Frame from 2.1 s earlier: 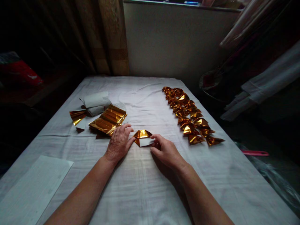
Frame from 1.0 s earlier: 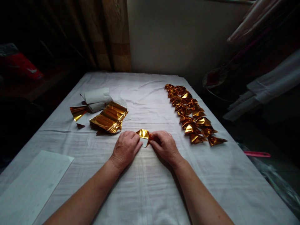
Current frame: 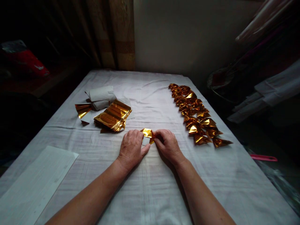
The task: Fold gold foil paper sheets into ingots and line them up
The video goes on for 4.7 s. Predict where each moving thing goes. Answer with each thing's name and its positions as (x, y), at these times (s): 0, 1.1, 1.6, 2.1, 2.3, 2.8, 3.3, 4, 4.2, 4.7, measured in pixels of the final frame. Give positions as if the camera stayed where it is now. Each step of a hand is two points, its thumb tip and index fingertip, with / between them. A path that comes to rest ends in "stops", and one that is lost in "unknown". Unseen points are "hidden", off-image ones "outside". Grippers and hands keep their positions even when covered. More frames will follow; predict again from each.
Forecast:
left hand: (148, 143)/(143, 140) (137, 140)/(140, 132) (140, 137)/(141, 132) (139, 134)/(138, 128) (138, 134)/(139, 132) (139, 134)/(140, 134) (138, 134)/(137, 135) (140, 134)/(137, 136) (140, 134)/(137, 136) (138, 133)/(139, 130)
right hand: (156, 138)/(154, 137) (152, 143)/(148, 138) (148, 144)/(148, 136) (148, 139)/(148, 135) (149, 137)/(148, 136) (151, 137)/(148, 134) (153, 136)/(151, 135) (153, 133)/(153, 135) (153, 132)/(153, 135) (154, 131)/(154, 133)

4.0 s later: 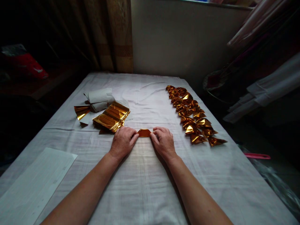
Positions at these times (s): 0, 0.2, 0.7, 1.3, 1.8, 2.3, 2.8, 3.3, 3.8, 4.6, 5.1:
gold foil paper ingot: (144, 133) (144, 132) (144, 132) (143, 131) (149, 131) (148, 133) (149, 132) (148, 133) (151, 132) (147, 130) (146, 127)
left hand: (138, 134)/(135, 136) (138, 134)/(135, 137) (136, 134)/(137, 131) (137, 135)/(141, 132) (136, 135)/(141, 131) (143, 146)/(145, 134) (140, 144)/(144, 134) (143, 141)/(145, 134) (148, 142)/(151, 132) (144, 132)/(141, 133) (141, 125)/(141, 126)
right hand: (151, 133)/(151, 136) (151, 132)/(151, 135) (152, 131)/(152, 134) (140, 146)/(137, 135) (151, 144)/(152, 131) (148, 145)/(152, 132) (141, 148)/(141, 133) (151, 144)/(153, 131) (151, 144)/(153, 131) (152, 132)/(151, 131) (153, 123)/(153, 126)

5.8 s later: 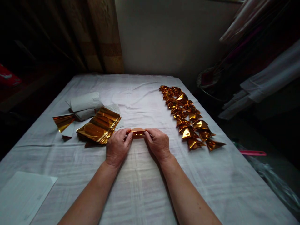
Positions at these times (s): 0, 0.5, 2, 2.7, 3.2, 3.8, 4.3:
left hand: (132, 132)/(131, 130) (131, 132)/(129, 134) (129, 133)/(129, 137) (129, 133)/(131, 137) (130, 134)/(133, 136) (129, 134)/(130, 141) (131, 135)/(132, 140)

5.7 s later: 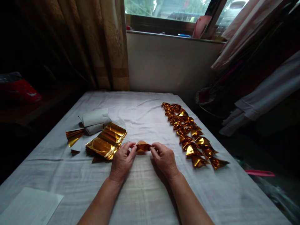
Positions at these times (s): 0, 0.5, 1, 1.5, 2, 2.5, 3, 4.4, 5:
gold foil paper ingot: (142, 147) (147, 121) (151, 111) (155, 103) stops
left hand: (135, 146)/(136, 144) (131, 145)/(133, 142) (128, 143)/(130, 142) (129, 144)/(131, 144) (129, 144)/(130, 143) (127, 144)/(128, 144) (128, 146)/(129, 144) (129, 144)/(131, 143) (116, 141)/(121, 139)
right hand: (152, 146)/(150, 148) (154, 123)/(153, 123) unknown

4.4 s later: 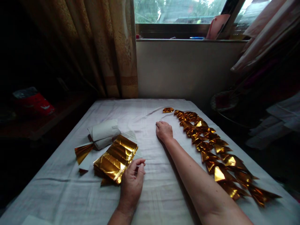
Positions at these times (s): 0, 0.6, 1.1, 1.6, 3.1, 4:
gold foil sheet with white back: hidden hidden (118, 154) (118, 155) (162, 179) (160, 177)
left hand: (142, 164)/(144, 161) (129, 164)/(133, 160) (125, 162)/(124, 153) (126, 166)/(124, 157) (166, 202)/(162, 174) (160, 194)/(162, 183)
right hand: (158, 126)/(155, 124) (137, 159)/(134, 144) (128, 163)/(125, 158) (140, 171)/(136, 165) (176, 169)/(169, 160) (177, 186)/(171, 184)

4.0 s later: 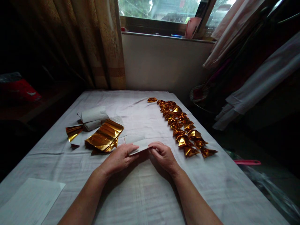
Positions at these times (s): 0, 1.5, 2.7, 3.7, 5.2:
gold foil sheet with white back: (139, 145) (136, 140) (136, 145) (139, 152) (141, 139)
left hand: (138, 155)/(141, 150) (144, 160)/(143, 147) (134, 156)/(134, 146) (135, 148)/(136, 148) (134, 136)/(131, 140)
right hand: (151, 149)/(147, 149) (146, 147)/(142, 145) (140, 142)/(141, 141) (143, 148)/(142, 142) (149, 134)/(148, 138)

